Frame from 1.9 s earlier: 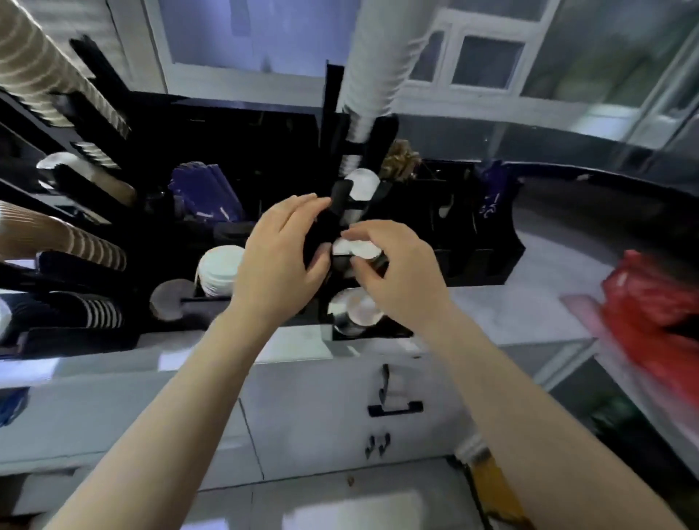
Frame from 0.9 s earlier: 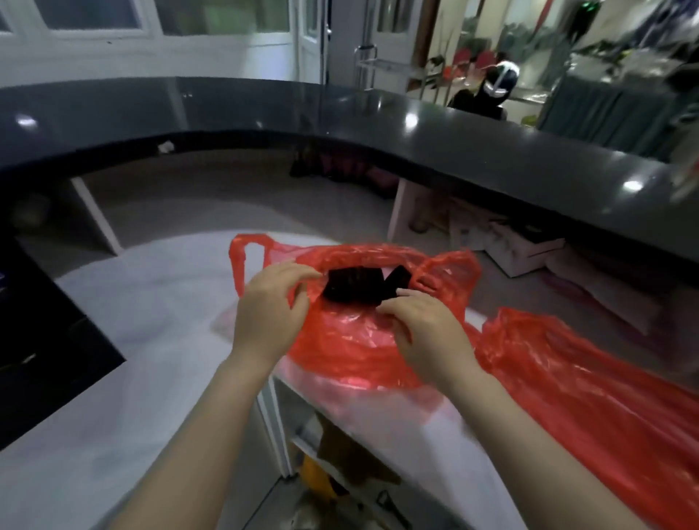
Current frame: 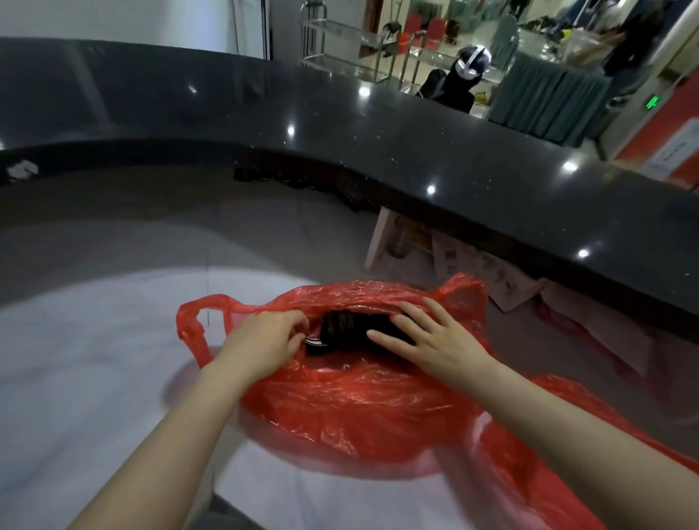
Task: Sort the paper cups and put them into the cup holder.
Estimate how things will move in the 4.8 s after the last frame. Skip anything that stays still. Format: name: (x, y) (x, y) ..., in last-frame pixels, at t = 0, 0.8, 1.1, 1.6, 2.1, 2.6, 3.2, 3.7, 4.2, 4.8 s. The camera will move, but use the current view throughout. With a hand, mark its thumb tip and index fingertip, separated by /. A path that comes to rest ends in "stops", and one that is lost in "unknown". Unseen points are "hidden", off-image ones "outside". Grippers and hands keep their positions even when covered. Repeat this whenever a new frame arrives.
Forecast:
stack of black cup lids: (395, 331) (387, 329) (392, 305) (361, 320) (384, 327) (374, 309) (332, 337) (331, 349) (371, 365) (357, 301)
stack of black cup lids: (343, 331) (343, 331) (343, 331) (343, 331) (343, 331) (293, 314) (294, 302) (309, 310) (317, 333) (315, 313)
red plastic bag: (355, 377) (337, 370) (338, 376) (338, 376) (340, 374) (309, 358) (307, 354) (374, 391) stops
left hand: (300, 330)/(309, 321) (286, 317)/(292, 310) (342, 333)/(332, 270) (360, 343)/(343, 283) (311, 338)/(318, 342) (272, 329)/(242, 310) (294, 278)/(250, 284) (320, 312)/(295, 303) (319, 337)/(314, 315) (335, 322)/(312, 296)
right hand: (422, 352)/(378, 326) (386, 344)/(386, 309) (389, 309)/(398, 284) (358, 341)/(367, 273) (372, 344)/(390, 281) (370, 331)/(377, 271) (335, 359)/(322, 304) (330, 378)/(316, 315) (366, 387)/(352, 322) (349, 330)/(375, 281)

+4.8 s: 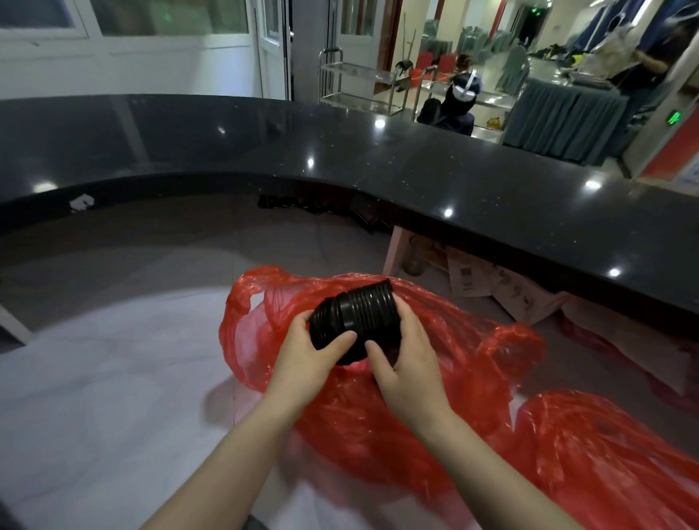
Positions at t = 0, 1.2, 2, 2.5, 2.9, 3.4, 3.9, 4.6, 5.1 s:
stack of black cup lids: (371, 314) (347, 315) (331, 308) (321, 317) (296, 352) outside hidden outside outside
stack of black cup lids: (332, 328) (330, 353) (311, 347) (301, 360) (265, 401) outside hidden outside outside
thin stack of black cup lids: hidden (396, 375) (393, 362) (394, 381) (402, 344) outside outside outside hidden
left hand: (351, 333)/(328, 309) (318, 332)/(332, 329) (290, 326)/(306, 317) (281, 338)/(298, 330) (255, 395)/(266, 367) outside unknown
right hand: (364, 340)/(388, 293) (368, 347)/(362, 332) (389, 383)/(394, 340) (397, 372)/(394, 342) (393, 323)/(396, 307) outside/(227, 491) unknown

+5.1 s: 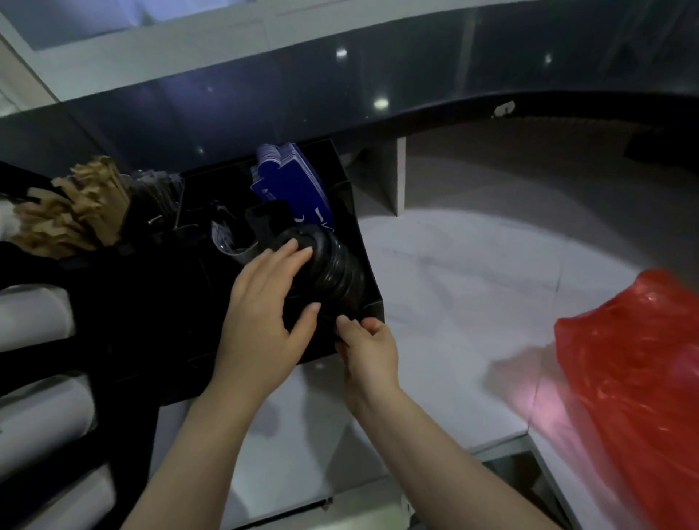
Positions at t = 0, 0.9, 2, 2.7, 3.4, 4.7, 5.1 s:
stack of black cup lids: (333, 273) (329, 282) (333, 289) (333, 289) (332, 293) stops
stack of black cup lids: (306, 252) (325, 271) (248, 295) (269, 317) stops
left hand: (313, 302)/(305, 248) (326, 316)/(299, 246) (229, 365)/(176, 317) (246, 376)/(235, 324) (248, 378)/(230, 323) (172, 415)/(91, 376) (180, 410)/(131, 362)
right hand: (337, 320)/(352, 321) (325, 313)/(332, 231) (248, 346)/(227, 276) (288, 341)/(280, 327) (336, 319)/(314, 260) (137, 373)/(120, 327) (163, 351)/(162, 327)

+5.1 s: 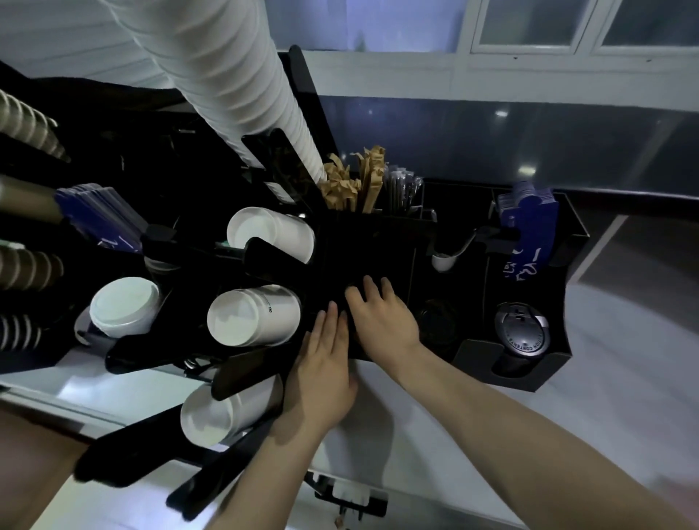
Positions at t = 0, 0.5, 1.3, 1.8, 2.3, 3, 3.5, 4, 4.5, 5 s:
stack of black cup lids: (522, 329) (522, 329) (522, 329) (522, 329) (523, 328) (584, 298) (541, 323) (524, 329) (527, 319) (570, 297)
stack of black cup lids: (437, 323) (437, 323) (437, 323) (437, 323) (437, 323) (432, 317) (434, 316) (430, 317) (443, 310) (425, 293)
left hand: (352, 360)/(338, 305) (348, 365)/(342, 306) (413, 353)/(407, 299) (429, 364)/(438, 315) (426, 372)/(437, 327) (446, 347)/(446, 303) (451, 350)/(441, 285) (452, 358)/(436, 292) (453, 347)/(450, 277) (443, 323)/(423, 257)
right hand: (354, 308)/(356, 289) (381, 341)/(379, 338) (485, 344)/(481, 315) (499, 365)/(505, 295) (508, 368)/(505, 299) (549, 330)/(572, 268) (519, 358)/(522, 291) (503, 365)/(503, 293) (513, 351)/(512, 286) (534, 328)/(555, 256)

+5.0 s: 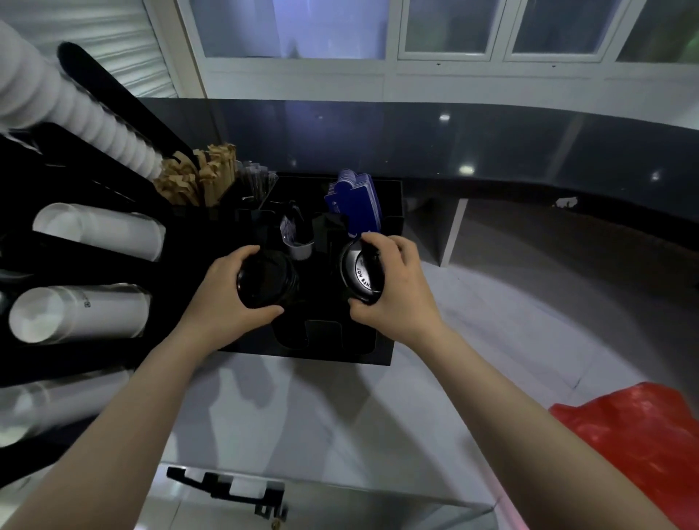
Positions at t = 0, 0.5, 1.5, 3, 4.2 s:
stack of black cup lids: (364, 270) (357, 283) (374, 265) outside outside
stack of black cup lids: (266, 280) (253, 307) (295, 309) hidden hidden
left hand: (279, 306)/(258, 245) (267, 332)/(242, 270) (307, 335)/(309, 273) outside outside
right hand: (353, 303)/(364, 235) (347, 314)/(357, 247) (366, 294)/(378, 233) outside outside

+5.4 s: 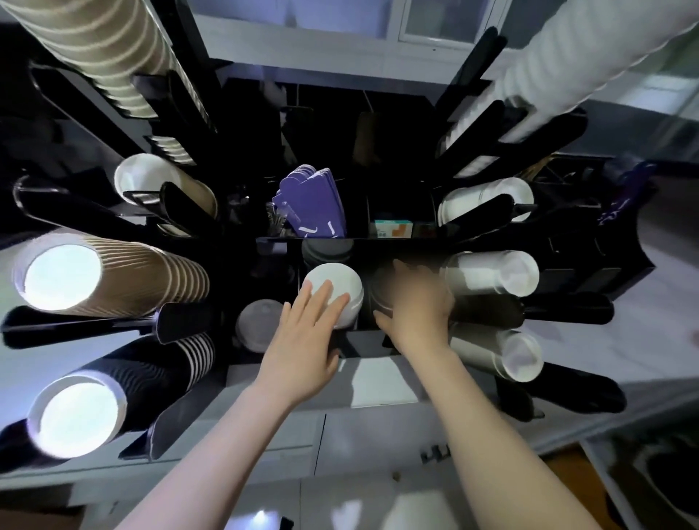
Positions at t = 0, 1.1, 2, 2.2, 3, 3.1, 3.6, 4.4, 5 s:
stack of black cup lids: (388, 291) (398, 307) (398, 307) (398, 307) (398, 307) (398, 307) (398, 307) (398, 307) hidden
stack of white cup lids: (333, 290) (333, 290) (324, 295) (324, 295) (267, 285) (257, 294) (258, 316) stops
left hand: (335, 347)/(343, 291) (337, 354)/(341, 294) (300, 374)/(300, 312) (299, 381)/(298, 316) (279, 387)/(247, 324) (274, 388)/(238, 326) (272, 385)/(239, 324) (284, 377)/(264, 317) (278, 369)/(258, 310)
right hand: (377, 309)/(401, 259) (388, 346)/(384, 293) (318, 317)/(318, 265) (319, 318)/(320, 267) (266, 316)/(269, 260) (255, 327)/(255, 271) (271, 341)/(258, 306) (332, 345)/(315, 299) (315, 302)/(330, 267)

